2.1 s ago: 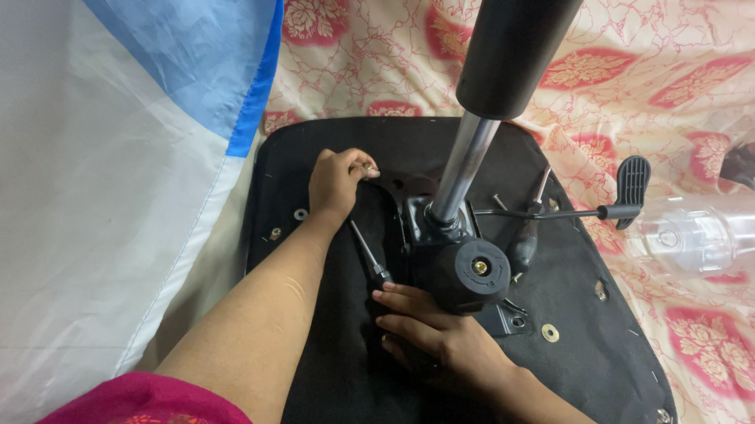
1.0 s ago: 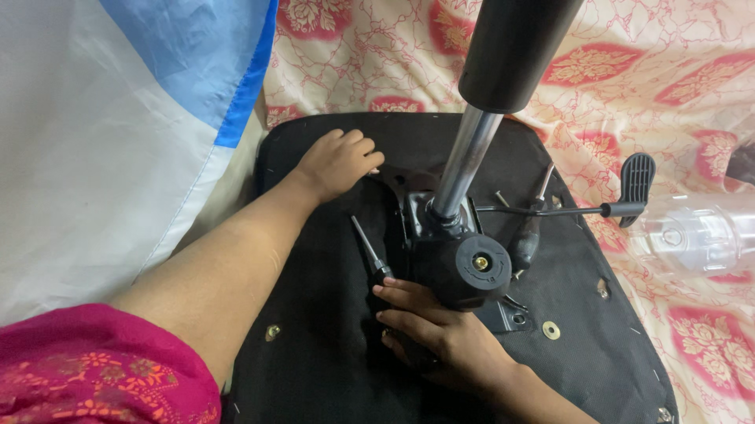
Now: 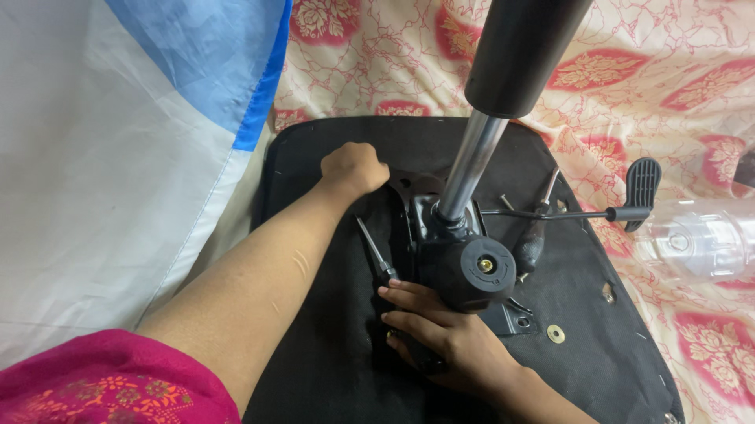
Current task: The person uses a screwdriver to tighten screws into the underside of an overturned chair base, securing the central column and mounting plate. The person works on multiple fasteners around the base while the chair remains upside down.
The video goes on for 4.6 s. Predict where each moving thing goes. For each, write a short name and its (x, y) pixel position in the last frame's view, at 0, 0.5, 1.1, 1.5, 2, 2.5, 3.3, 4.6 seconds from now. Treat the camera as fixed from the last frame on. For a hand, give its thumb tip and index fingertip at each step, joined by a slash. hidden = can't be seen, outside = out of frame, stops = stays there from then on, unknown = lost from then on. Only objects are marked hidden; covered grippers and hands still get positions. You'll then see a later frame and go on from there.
black-handled screwdriver: (389, 278) (388, 279) (387, 278) (386, 277) (386, 277) (388, 281) (394, 244) (384, 260)
right hand: (392, 342)/(386, 319) (391, 342)/(385, 319) (390, 342)/(384, 319) (390, 342)/(384, 319) (388, 343)/(382, 320) (369, 311)/(369, 273) (356, 274)/(380, 232) (359, 327)/(369, 275)

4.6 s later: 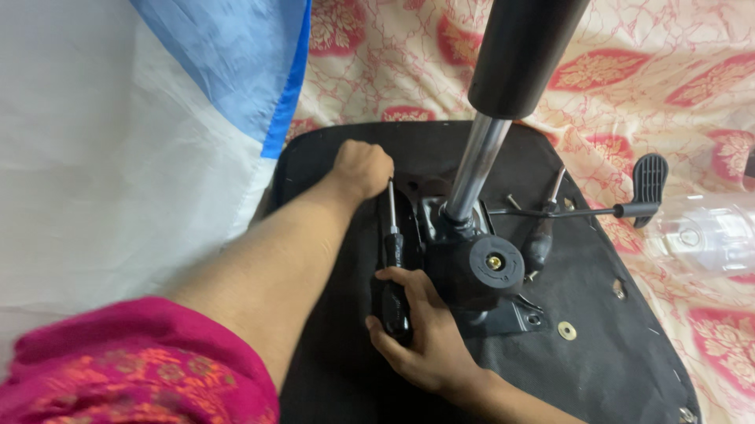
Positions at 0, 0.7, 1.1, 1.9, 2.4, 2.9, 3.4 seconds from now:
left hand: (381, 170)/(376, 173) (372, 173)/(376, 167) (379, 175)/(381, 166) (385, 174)/(392, 169) (385, 170)/(394, 166) (385, 170)/(393, 166) (390, 172)/(386, 159)

